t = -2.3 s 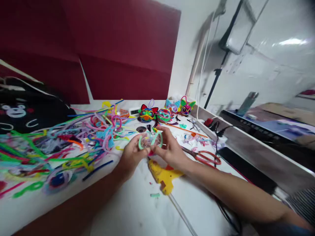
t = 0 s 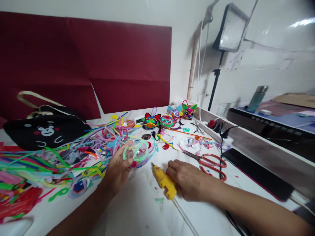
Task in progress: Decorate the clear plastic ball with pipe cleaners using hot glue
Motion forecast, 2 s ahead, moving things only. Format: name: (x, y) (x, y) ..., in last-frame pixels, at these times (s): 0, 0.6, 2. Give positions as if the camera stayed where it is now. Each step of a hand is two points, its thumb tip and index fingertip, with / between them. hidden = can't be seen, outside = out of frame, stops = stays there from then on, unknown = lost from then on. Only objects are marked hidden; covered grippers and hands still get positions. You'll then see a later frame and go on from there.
yellow hot glue gun: (165, 182) (188, 156) (205, 170)
left hand: (135, 157)/(132, 141) (131, 164)/(128, 137) unknown
right hand: (175, 186)/(169, 179) (197, 174)/(181, 161) (235, 197)/(197, 181)

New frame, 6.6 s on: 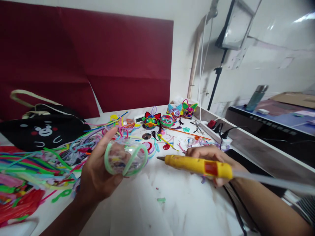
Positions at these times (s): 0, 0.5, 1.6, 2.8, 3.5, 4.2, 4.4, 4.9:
clear plastic ball with green pipe cleaner trim: hidden (131, 149) (149, 170) (156, 180) (155, 178) (156, 175) (156, 173) (158, 177)
yellow hot glue gun: (199, 167) (157, 203) stops
right hand: (216, 189)/(193, 173) (168, 220)/(160, 198) (165, 167)/(164, 167) (171, 173)/(168, 172) (168, 171)/(167, 170) (169, 169)/(168, 170) (167, 167)/(166, 168) (171, 168)/(168, 167)

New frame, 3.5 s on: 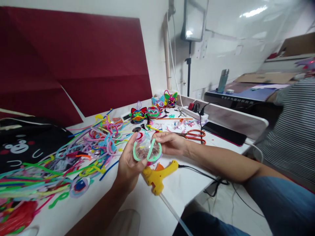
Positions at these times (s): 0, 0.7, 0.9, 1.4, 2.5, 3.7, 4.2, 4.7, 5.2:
clear plastic ball with green pipe cleaner trim: (147, 150) (147, 148) (148, 148) (150, 150) (141, 145) (132, 142) stops
left hand: (148, 157)/(135, 134) (147, 156)/(138, 134) (147, 156)/(138, 135) (151, 157)/(141, 135) (140, 151)/(132, 134) (134, 144)/(119, 138) (133, 144)/(120, 138) stops
right hand: (156, 141)/(155, 141) (157, 139)/(156, 142) (156, 140)/(155, 141) (159, 141)/(157, 141) (156, 133)/(155, 134) (149, 144)/(149, 153) (149, 143)/(154, 147) (151, 137)/(152, 144) (153, 136)/(152, 138)

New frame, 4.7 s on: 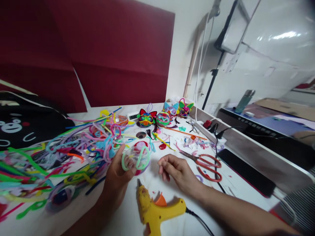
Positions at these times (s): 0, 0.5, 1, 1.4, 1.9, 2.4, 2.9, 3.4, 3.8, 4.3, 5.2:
clear plastic ball with green pipe cleaner trim: (136, 157) (136, 157) (136, 156) (138, 158) (139, 159) (142, 163) (150, 172) (152, 176) (154, 181) (156, 182) (158, 179)
left hand: (137, 163)/(123, 146) (138, 163)/(125, 144) (137, 164)/(124, 145) (139, 165)/(127, 146) (138, 165)/(133, 147) (141, 171)/(135, 147) (152, 181)/(139, 148) (156, 187)/(142, 149) (159, 192)/(142, 150) (159, 190)/(141, 151) (151, 193)/(143, 155)
right hand: (162, 161)/(159, 166) (164, 158)/(161, 159) (164, 157)/(164, 158) (165, 157)/(163, 163) (166, 160)/(166, 169) (165, 156)/(163, 156) (164, 162)/(159, 165) (166, 165)/(164, 168) (169, 170)/(167, 173) (169, 169)/(168, 173) (172, 167)/(169, 171)

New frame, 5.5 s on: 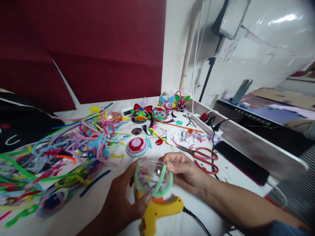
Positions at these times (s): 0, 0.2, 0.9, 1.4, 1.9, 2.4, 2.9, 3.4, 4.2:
clear plastic ball with green pipe cleaner trim: (153, 178) (153, 178) (152, 179) (152, 178) (152, 178) (151, 177) (151, 177) (150, 175) (149, 172)
left hand: (146, 191)/(145, 161) (147, 191)/(148, 168) (146, 193)/(148, 166) (146, 191)/(147, 167) (145, 191)/(146, 164) (144, 190)/(147, 167) (144, 189)/(147, 166) (144, 186)/(146, 161) (146, 183)/(142, 161)
right hand: (168, 166)/(165, 169) (168, 166)/(166, 170) (166, 166)/(164, 170) (167, 167)/(165, 170) (165, 167)/(164, 170) (165, 166)/(164, 169) (165, 165)/(164, 168) (166, 163)/(164, 167) (167, 154)/(162, 164)

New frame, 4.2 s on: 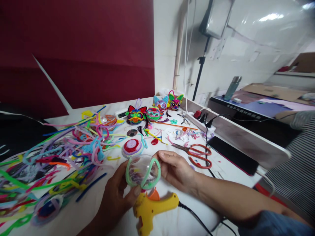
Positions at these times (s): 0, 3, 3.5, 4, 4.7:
clear plastic ball with green pipe cleaner trim: (143, 172) hidden (129, 160) (128, 160) (132, 159)

